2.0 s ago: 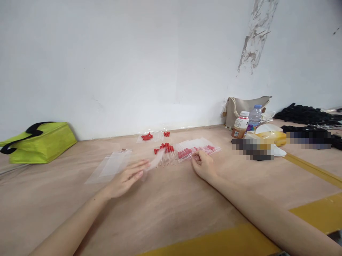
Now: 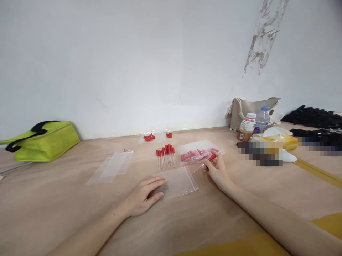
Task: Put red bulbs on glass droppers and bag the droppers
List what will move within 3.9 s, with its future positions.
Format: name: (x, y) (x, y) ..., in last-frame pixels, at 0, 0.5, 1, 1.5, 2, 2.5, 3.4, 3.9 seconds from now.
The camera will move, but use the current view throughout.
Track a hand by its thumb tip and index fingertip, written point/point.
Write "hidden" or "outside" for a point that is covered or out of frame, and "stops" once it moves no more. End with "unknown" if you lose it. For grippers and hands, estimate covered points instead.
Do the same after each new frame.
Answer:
glass dropper with red bulb: (205, 164) (187, 179) (178, 185) (179, 189) (179, 188) (178, 189) (179, 188) hidden
glass dropper with red bulb: hidden hidden hidden hidden (174, 154) (175, 153) (199, 167) (179, 183)
left hand: (162, 194)/(168, 181) (162, 196)/(168, 179) (162, 196)/(168, 179) (161, 197)/(170, 189) (160, 195)/(170, 189) (160, 195)/(170, 189) (161, 194)/(170, 185) (161, 195)/(169, 179)
right hand: (204, 158)/(209, 152) (196, 176)/(195, 173) (187, 184)/(188, 183) (195, 176)/(196, 175) (170, 148)/(172, 145) (169, 141)/(171, 144) (205, 156)/(208, 159) (190, 180)/(190, 176)

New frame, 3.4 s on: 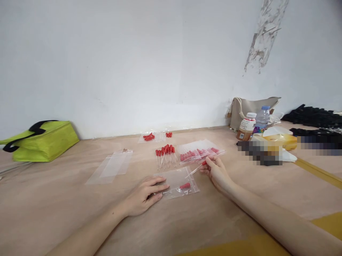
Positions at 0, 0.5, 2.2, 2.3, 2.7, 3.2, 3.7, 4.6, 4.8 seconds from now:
glass dropper with red bulb: (199, 167) (179, 183) hidden hidden hidden hidden hidden hidden hidden
glass dropper with red bulb: hidden hidden hidden hidden (201, 156) (191, 171) (177, 181) hidden hidden
glass dropper with red bulb: hidden hidden hidden hidden (178, 157) (178, 157) (178, 157) (178, 153) (190, 146)
right hand: (205, 156)/(208, 159) (190, 180)/(189, 176) unknown

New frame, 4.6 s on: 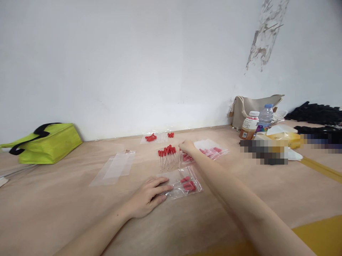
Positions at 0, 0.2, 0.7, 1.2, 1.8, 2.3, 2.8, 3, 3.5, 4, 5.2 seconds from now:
glass dropper with red bulb: (181, 154) (193, 146) (205, 164) (185, 180) hidden hidden hidden hidden hidden hidden hidden
glass dropper with red bulb: hidden hidden hidden hidden hidden hidden hidden (169, 155) (212, 160) (201, 165) (177, 178)
left hand: (165, 197)/(174, 189) (165, 197)/(173, 184) (165, 196)/(173, 186) (166, 196)/(173, 180) (166, 196)/(173, 181) stops
right hand: (178, 148)/(178, 149) (196, 137)/(194, 135) (210, 155)/(212, 155) (191, 177)/(194, 174) (191, 178)/(190, 178) (188, 156)/(186, 156) unknown

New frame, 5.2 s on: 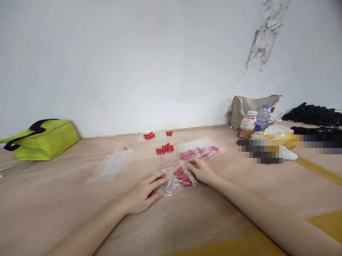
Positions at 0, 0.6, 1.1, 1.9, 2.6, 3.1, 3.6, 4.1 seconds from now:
clear zip bag: (176, 179) (184, 171) (189, 151) (186, 150) stops
clear zip bag: (117, 162) (117, 162) (119, 159) (141, 152) (156, 169) (170, 186) stops
glass dropper with red bulb: hidden hidden hidden hidden (173, 152) (174, 150) (190, 152) (194, 169)
left hand: (161, 193)/(169, 180) (160, 188)/(166, 175) (124, 163)/(117, 160) (132, 161)/(136, 155) unknown
right hand: (186, 165)/(184, 165) (193, 159)/(194, 163) (195, 150)/(199, 151) (196, 157)/(189, 152) (170, 144)/(170, 143) (174, 138)/(174, 140) (195, 141)/(198, 141) (200, 155)/(202, 154)

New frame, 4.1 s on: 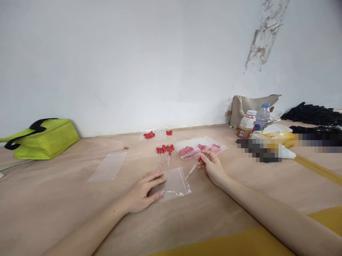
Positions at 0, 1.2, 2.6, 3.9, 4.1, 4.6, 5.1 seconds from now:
glass dropper with red bulb: (194, 167) (177, 180) (178, 186) hidden hidden hidden hidden
glass dropper with red bulb: hidden hidden (190, 149) (177, 187) hidden hidden hidden
glass dropper with red bulb: hidden hidden hidden hidden hidden (175, 153) (177, 142)
right hand: (200, 153)/(202, 152) (189, 177)/(188, 175) (194, 138)/(195, 136) (190, 186)/(183, 182) (192, 176)/(188, 176) (175, 151)/(176, 150) (177, 142)/(177, 145)

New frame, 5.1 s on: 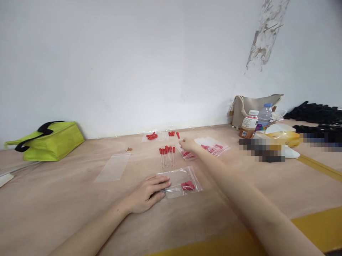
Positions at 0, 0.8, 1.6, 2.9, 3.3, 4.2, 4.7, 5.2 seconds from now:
glass dropper with red bulb: (180, 143) (202, 163) (181, 180) hidden hidden hidden hidden hidden
glass dropper with red bulb: (174, 155) (174, 155) (174, 155) hidden (202, 160) (181, 176) hidden hidden
right hand: (180, 143)/(180, 146) (202, 159)/(208, 154) (192, 176)/(188, 175) unknown

